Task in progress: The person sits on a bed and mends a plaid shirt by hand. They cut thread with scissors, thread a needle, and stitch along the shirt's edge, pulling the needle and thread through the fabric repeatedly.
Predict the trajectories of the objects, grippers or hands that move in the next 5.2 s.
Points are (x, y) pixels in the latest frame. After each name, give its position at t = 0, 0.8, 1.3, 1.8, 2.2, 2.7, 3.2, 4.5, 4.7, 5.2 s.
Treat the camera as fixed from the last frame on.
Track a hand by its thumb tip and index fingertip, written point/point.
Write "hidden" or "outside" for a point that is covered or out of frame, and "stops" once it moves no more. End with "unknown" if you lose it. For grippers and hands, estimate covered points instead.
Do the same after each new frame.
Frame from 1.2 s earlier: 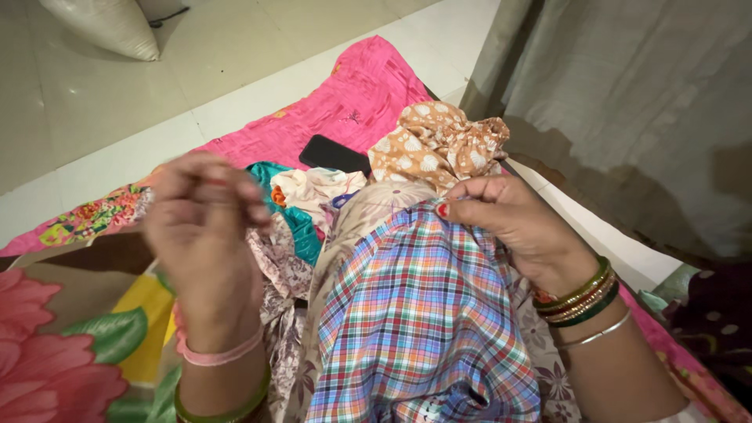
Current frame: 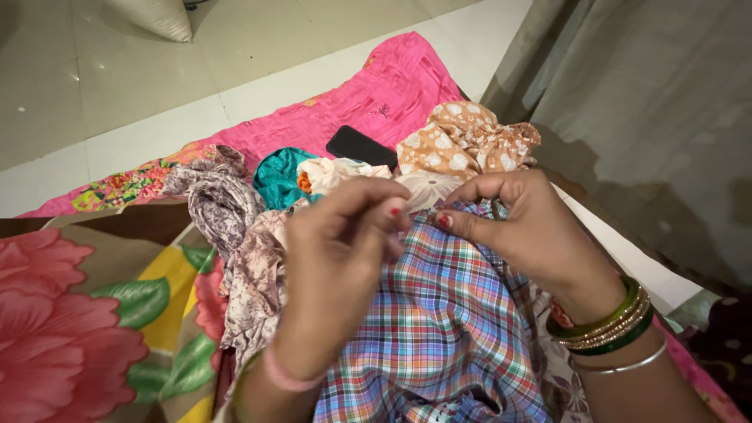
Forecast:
plaid shirt: (432, 320) (437, 318) (440, 311) stops
sewing needle with thread: (421, 211) (421, 215) (427, 208) (424, 209) (422, 209) (419, 210) (432, 209) stops
left hand: (397, 209)/(405, 203) (403, 212)/(409, 202) (405, 211)/(412, 204) (438, 242)/(450, 239) (442, 241)/(448, 242) (389, 209)/(397, 190) (404, 219)/(413, 206) (417, 227)/(424, 214) (418, 223)/(427, 213) (421, 225)/(424, 220)
right hand: (444, 222)/(443, 216) (469, 237)/(460, 212) (467, 193)/(458, 190) (475, 189)/(468, 186) (467, 196)/(459, 196) (458, 205)/(460, 185) (458, 208)/(453, 207) (467, 210)/(457, 202) (461, 213)/(454, 209) (466, 211)/(457, 200)

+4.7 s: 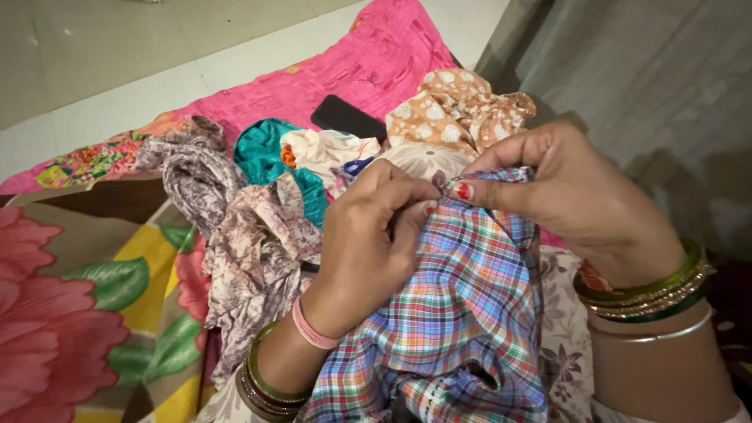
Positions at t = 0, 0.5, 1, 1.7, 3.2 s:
left hand: (423, 205)/(433, 194) (424, 206)/(428, 201) (428, 208)/(428, 205) (421, 205)/(430, 170) (377, 160)/(383, 158)

